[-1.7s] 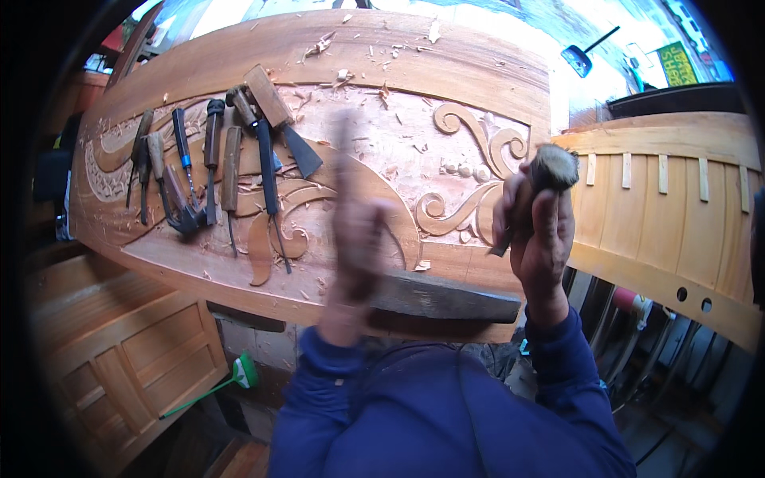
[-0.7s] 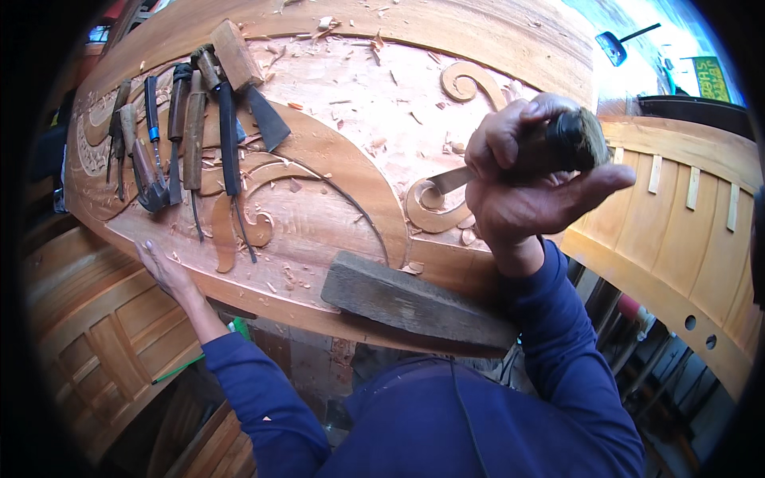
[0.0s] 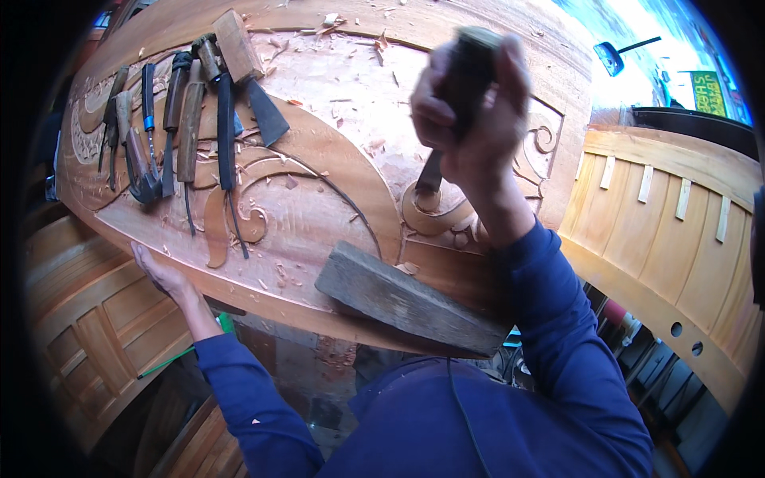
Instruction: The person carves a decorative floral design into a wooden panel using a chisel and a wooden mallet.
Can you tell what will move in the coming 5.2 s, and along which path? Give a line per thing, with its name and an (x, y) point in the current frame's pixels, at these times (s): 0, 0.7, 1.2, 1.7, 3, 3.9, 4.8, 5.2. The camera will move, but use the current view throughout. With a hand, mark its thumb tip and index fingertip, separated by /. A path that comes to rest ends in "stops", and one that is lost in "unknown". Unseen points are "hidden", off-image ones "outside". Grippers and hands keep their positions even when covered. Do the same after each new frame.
wide chisel with a frayed wooden handle: (457, 105) (464, 108) (428, 94) (425, 95) (344, 137) (583, 293) (485, 370) (516, 358)
left hand: (139, 248)/(133, 241) (140, 246)/(133, 239) (137, 246)/(131, 240) (138, 246)/(131, 241) (139, 243)/(132, 237) (158, 273)/(138, 241) (487, 368)/(524, 347) (507, 360)/(534, 330)
right hand: (520, 42)/(432, 75) (557, 50)/(452, 72) (479, 19)/(408, 78) (449, 3)/(391, 92) (308, 59)/(312, 138) (580, 302)/(607, 285) (467, 391)/(520, 329) (521, 385)/(521, 312)

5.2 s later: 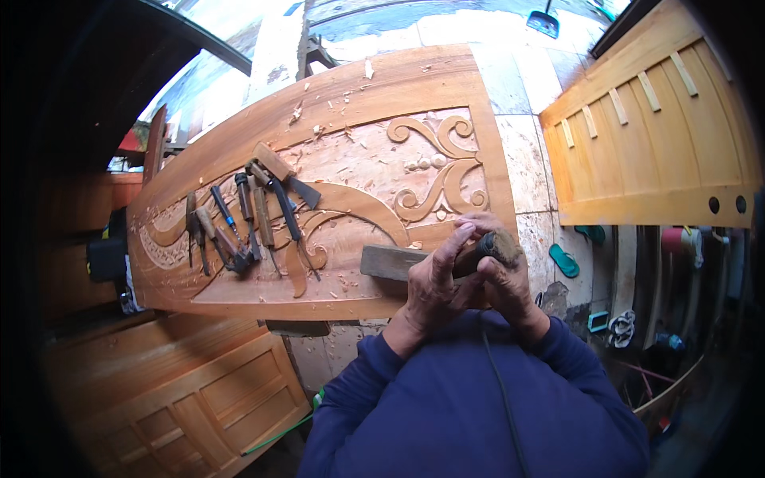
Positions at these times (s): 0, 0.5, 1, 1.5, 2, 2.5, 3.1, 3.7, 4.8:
wide chisel with a frayed wooden handle: (478, 255) (445, 164) (404, 154) (394, 149) (391, 144) (390, 143) (409, 147) (413, 147) (461, 159)
left hand: (488, 268)/(465, 224) (372, 306)/(359, 286) (373, 307)/(362, 289) (372, 306)/(362, 289) (372, 305)/(363, 289) (369, 303)/(362, 289) (370, 303)/(361, 289) (369, 303)/(358, 287) (366, 305)/(354, 287)
right hand: (481, 264)/(467, 225) (510, 141)/(444, 145) (430, 112)/(401, 141) (410, 106)/(389, 140) (398, 99)/(384, 133) (389, 97)/(381, 131) (425, 97)/(405, 128) (438, 100)/(408, 130) (502, 127)/(469, 135)

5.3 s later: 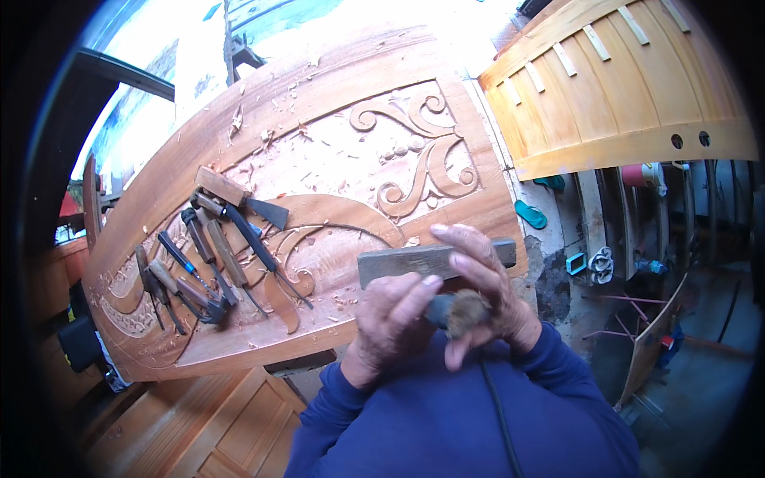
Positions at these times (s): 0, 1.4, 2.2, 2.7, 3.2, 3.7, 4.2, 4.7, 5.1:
wide chisel with a frayed wooden handle: (436, 311) (436, 252) (421, 250) (417, 257) (388, 269) (424, 261) (424, 260) (416, 259) (406, 255)
dark tapered wooden mallet: (433, 262) (536, 300) (441, 314) (448, 369) (428, 336) (451, 339) (450, 331) (448, 372) (415, 325)
left hand: (428, 303)/(431, 280) (467, 269)/(472, 265) (446, 277)/(454, 270) (430, 291)/(454, 276) (426, 289)/(434, 287) (454, 287)/(464, 282) (457, 280)/(465, 273) (445, 281)/(454, 276) (432, 290)/(442, 282)
right hand: (456, 373)/(453, 276) (486, 334)/(514, 309) (456, 313)/(482, 293) (453, 331)/(477, 315) (446, 329)/(472, 308) (454, 334)/(487, 312) (466, 313)/(491, 293) (458, 325)/(478, 305) (449, 316)/(462, 299)

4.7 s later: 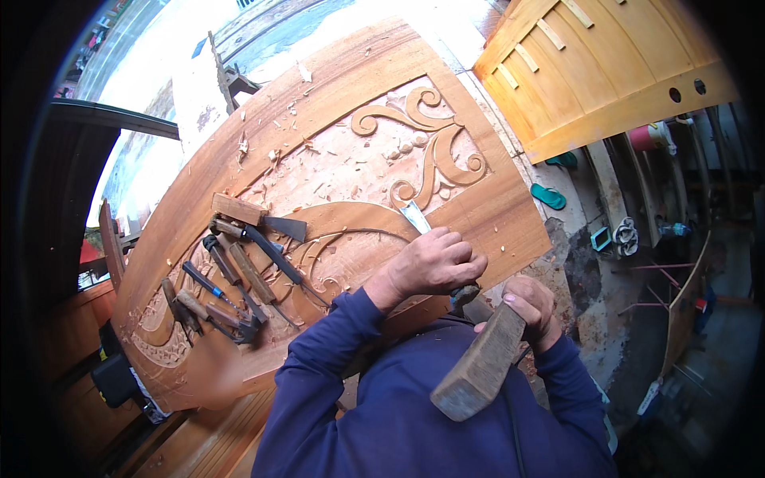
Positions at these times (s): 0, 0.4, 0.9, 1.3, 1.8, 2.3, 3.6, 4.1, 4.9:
wide chisel with a frayed wooden handle: (438, 251) (427, 248) (414, 257) (397, 256) (443, 261) (458, 240) (460, 239) (447, 238) (437, 247)
dark tapered wooden mallet: (484, 361) (446, 318) (430, 373) (400, 335) (519, 319) (534, 296) (564, 305) (512, 277) (477, 302)
left hand: (470, 269)/(478, 263) (458, 280)/(467, 271) (436, 288)/(450, 280) (408, 290)/(428, 279) (485, 279)/(488, 273) (495, 252)/(492, 248) (492, 251)/(492, 248) (482, 259)/(481, 251) (475, 272)/(481, 261)
right hand: (489, 312)/(506, 288) (479, 304)/(489, 285) (468, 325)/(469, 315) (455, 310)/(451, 293) (484, 332)/(520, 304) (495, 319)/(535, 285) (500, 316)/(520, 293) (486, 306)/(520, 274) (476, 309)/(506, 276)

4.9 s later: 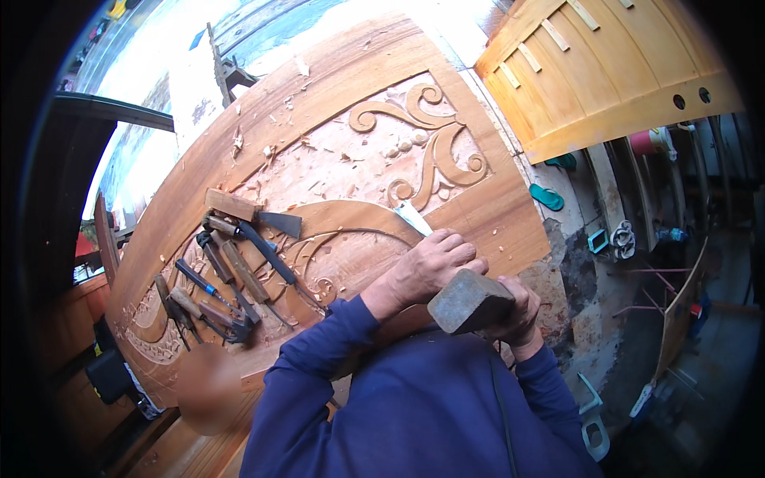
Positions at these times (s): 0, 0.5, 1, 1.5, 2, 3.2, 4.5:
wide chisel with a frayed wooden handle: (435, 249) (429, 256) (411, 260) (388, 258) (369, 250) (457, 243) (417, 259)
dark tapered wooden mallet: (475, 305) (475, 367) (428, 371) (377, 344) (339, 343) (563, 320) (436, 367)
left hand: (473, 275)/(480, 264) (462, 278)/(455, 275) (437, 291)/(433, 283) (395, 295)/(403, 283) (368, 288)/(371, 277) (502, 250)/(476, 251) (445, 284)/(427, 273)
right hand: (473, 312)/(505, 280) (477, 322)/(497, 302) (456, 339)/(469, 318) (441, 320)/(436, 306) (408, 327)/(393, 314) (495, 319)/(527, 292) (467, 318)/(475, 308)

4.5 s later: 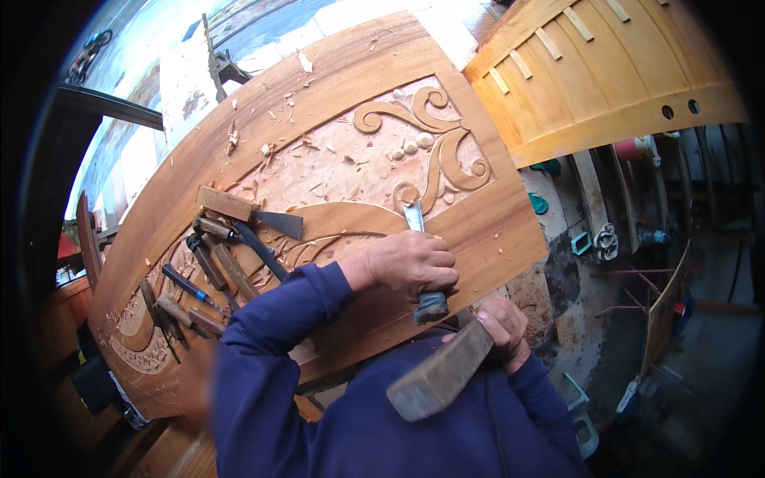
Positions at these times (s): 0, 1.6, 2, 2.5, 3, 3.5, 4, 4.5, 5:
wide chisel with a frayed wooden handle: (422, 263) (367, 200) (332, 179) (339, 162) (335, 182) (329, 194) (336, 213) (346, 216) (340, 221)
dark tapered wooden mallet: (445, 369) (496, 316) (551, 240) (556, 150) (458, 95) (427, 96) (309, 102) (295, 221) (227, 229)
left hand: (449, 287)/(432, 276) (407, 202)/(375, 168) (305, 152)/(311, 135) (295, 140)/(315, 124) (299, 149)/(308, 150) (286, 168)/(300, 164) (305, 184)/(311, 187) (318, 188)/(301, 193) (324, 194)/(304, 198)
right hand: (471, 320)/(482, 310) (480, 326)/(517, 299) (518, 299)/(539, 251) (538, 226)/(547, 163) (431, 78)/(412, 15) (410, 83)/(379, 24) (316, 131)/(250, 114) (297, 164)/(243, 196) (302, 186)/(240, 204)

